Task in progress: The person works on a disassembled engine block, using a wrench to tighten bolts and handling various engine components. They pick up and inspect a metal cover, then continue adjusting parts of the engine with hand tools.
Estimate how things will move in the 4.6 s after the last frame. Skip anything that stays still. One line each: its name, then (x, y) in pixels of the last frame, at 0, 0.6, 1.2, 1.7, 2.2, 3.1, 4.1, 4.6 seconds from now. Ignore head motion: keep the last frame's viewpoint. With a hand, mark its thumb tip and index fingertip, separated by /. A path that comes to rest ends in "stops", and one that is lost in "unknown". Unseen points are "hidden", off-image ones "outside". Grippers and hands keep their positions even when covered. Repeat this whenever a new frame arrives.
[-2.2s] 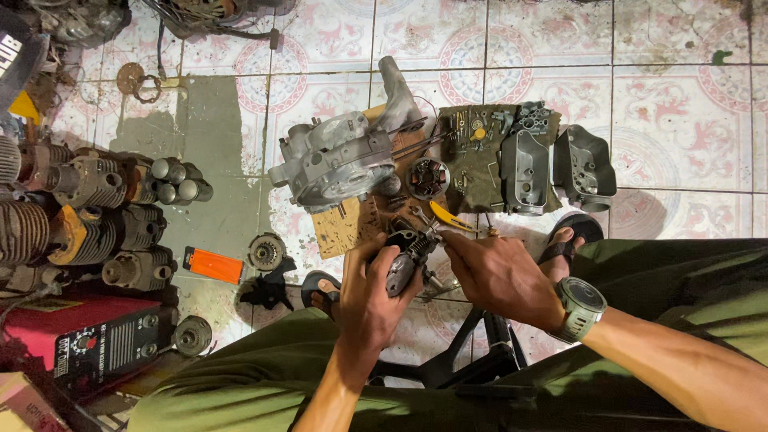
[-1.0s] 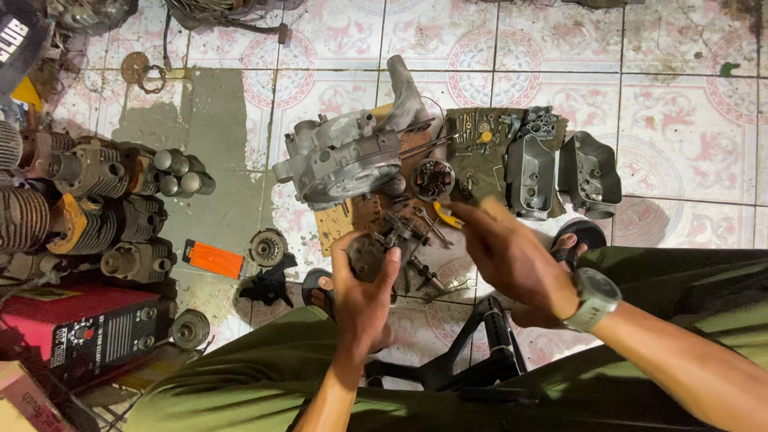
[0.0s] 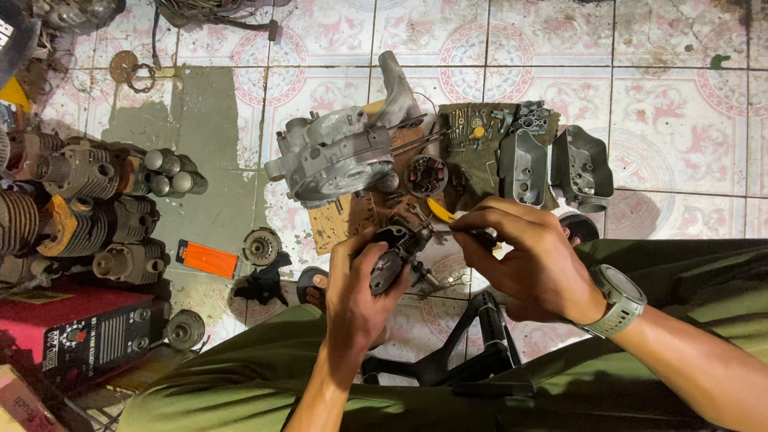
grey metal gear selector assembly: (394, 257) (383, 257) (376, 253) (377, 256) (391, 256) stops
steel socket wrench: (468, 232) (465, 252) (465, 245) (466, 239) (469, 250) (454, 243) stops
left hand: (406, 261)/(384, 243) (400, 258)/(369, 238) (396, 261)/(368, 240) (394, 258)/(361, 237) (403, 264)/(390, 249) (409, 269)/(375, 242) (401, 261)/(377, 241) (402, 263)/(381, 246)
right hand: (459, 239)/(454, 232) (449, 251)/(447, 249) (459, 232)/(452, 226) (461, 244)/(452, 242) (457, 247)/(449, 243) (450, 244)/(447, 238) (455, 250)/(448, 248) (453, 249)/(449, 248)

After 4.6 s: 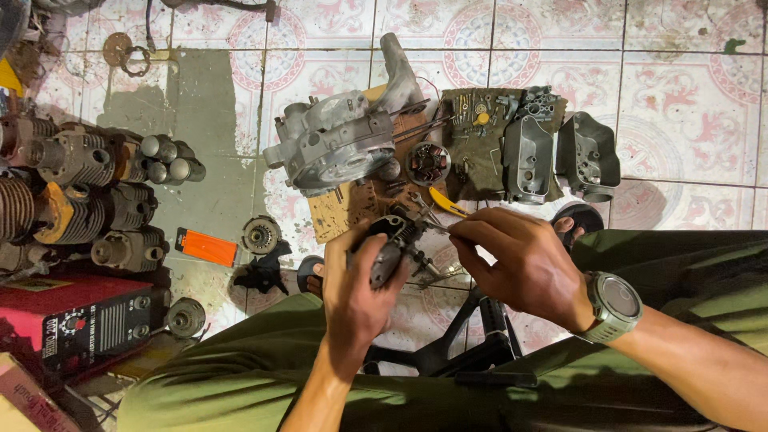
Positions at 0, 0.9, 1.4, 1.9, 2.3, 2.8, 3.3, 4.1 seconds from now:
grey metal gear selector assembly: (392, 246) (377, 248) (391, 246) (391, 246) (388, 247) (376, 248) (391, 248) (390, 248)
left hand: (403, 254)/(381, 237) (395, 248)/(366, 228) (403, 252)/(380, 233) (403, 253)/(380, 231) (404, 259)/(379, 236) (396, 248)/(363, 225) (403, 255)/(380, 234) (409, 259)/(382, 235)

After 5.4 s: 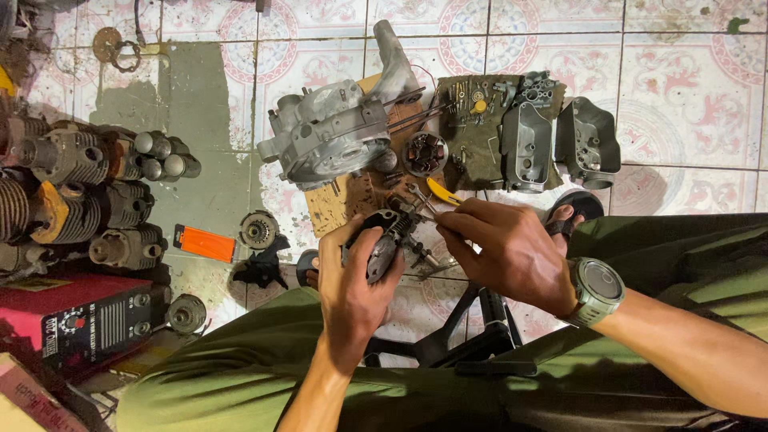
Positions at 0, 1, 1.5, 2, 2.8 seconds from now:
grey metal gear selector assembly: (386, 240) (375, 241) (386, 240) (378, 240) (370, 240)
left hand: (398, 246)/(378, 229) (390, 243)/(359, 219) (398, 248)/(377, 227) (402, 248)/(367, 224) (388, 241)/(353, 216)

